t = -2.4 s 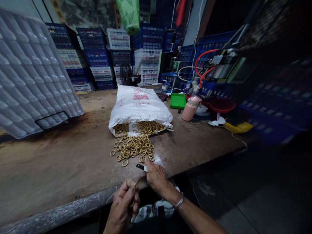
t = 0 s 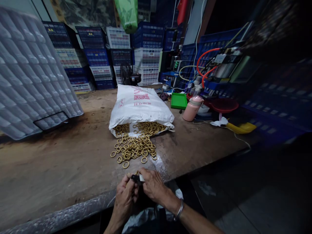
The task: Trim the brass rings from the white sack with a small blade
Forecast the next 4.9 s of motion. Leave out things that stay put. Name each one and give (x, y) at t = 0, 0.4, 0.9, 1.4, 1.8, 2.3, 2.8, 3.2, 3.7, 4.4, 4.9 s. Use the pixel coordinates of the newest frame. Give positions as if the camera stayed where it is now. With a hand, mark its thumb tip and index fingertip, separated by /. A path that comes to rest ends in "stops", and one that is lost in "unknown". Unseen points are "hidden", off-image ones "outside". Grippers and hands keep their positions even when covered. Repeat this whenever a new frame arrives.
small blade with white-wrapped handle: (138, 178) (138, 178) (141, 169) (137, 177) (143, 161) (143, 158) (141, 169) (141, 173) (141, 171) (140, 173) (136, 176)
handful of brass rings: (133, 185) (133, 185) (134, 185) (132, 187) (130, 198) (129, 195) (126, 186) (127, 187) (127, 189) (127, 192) (126, 193)
brass ring: (144, 160) (144, 160) (144, 160) (144, 160) (141, 163) (138, 167) (133, 171) (133, 175) (134, 178) (133, 180) (132, 183)
left hand: (135, 176)/(134, 179) (135, 176)/(134, 178) (136, 177)/(135, 180) (135, 178)/(134, 182) (132, 180)/(135, 186) (132, 181)/(132, 181) (131, 177)/(130, 175) (129, 175)/(128, 174) (134, 178)/(134, 183) (131, 180)/(132, 187) (133, 185)/(133, 191)
right hand: (147, 184)/(139, 178) (147, 183)/(140, 178) (148, 177)/(142, 171) (146, 179)/(140, 176) (148, 164)/(147, 160) (146, 161)/(145, 158) (135, 172)/(138, 174) (135, 176)/(137, 178) (135, 175)/(137, 177) (137, 176)/(136, 180) (144, 182)/(138, 178)

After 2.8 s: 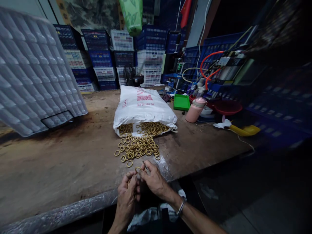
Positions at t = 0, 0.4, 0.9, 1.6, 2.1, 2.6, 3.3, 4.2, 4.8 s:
small blade with white-wrapped handle: (146, 168) (146, 172) (145, 170) (144, 172) (140, 175) (128, 163) (143, 160) (144, 164) (138, 177)
handful of brass rings: (131, 184) (132, 185) (131, 186) (132, 190) (131, 191) (122, 202) (124, 183) (132, 188) (131, 187)
brass ring: (138, 170) (137, 173) (139, 177) (138, 178) (137, 180) hidden hidden hidden hidden
brass ring: (129, 164) (129, 164) (129, 164) (129, 164) (129, 164) (132, 166) (136, 170) (137, 176) (135, 174)
left hand: (136, 175)/(134, 174) (134, 173)/(132, 172) (138, 176)/(138, 181) (136, 178)/(136, 185) (138, 183)/(137, 189) (125, 182)/(127, 185) (132, 176)/(131, 170) (136, 176)/(138, 181) (135, 175)/(135, 180)
right hand: (140, 171)/(143, 172) (140, 175)/(142, 177) (140, 173)/(141, 175) (141, 175)/(140, 179) (148, 181)/(142, 177) (133, 166)/(133, 160) (139, 167)/(137, 165) (138, 168)/(139, 176) (145, 181)/(139, 178)

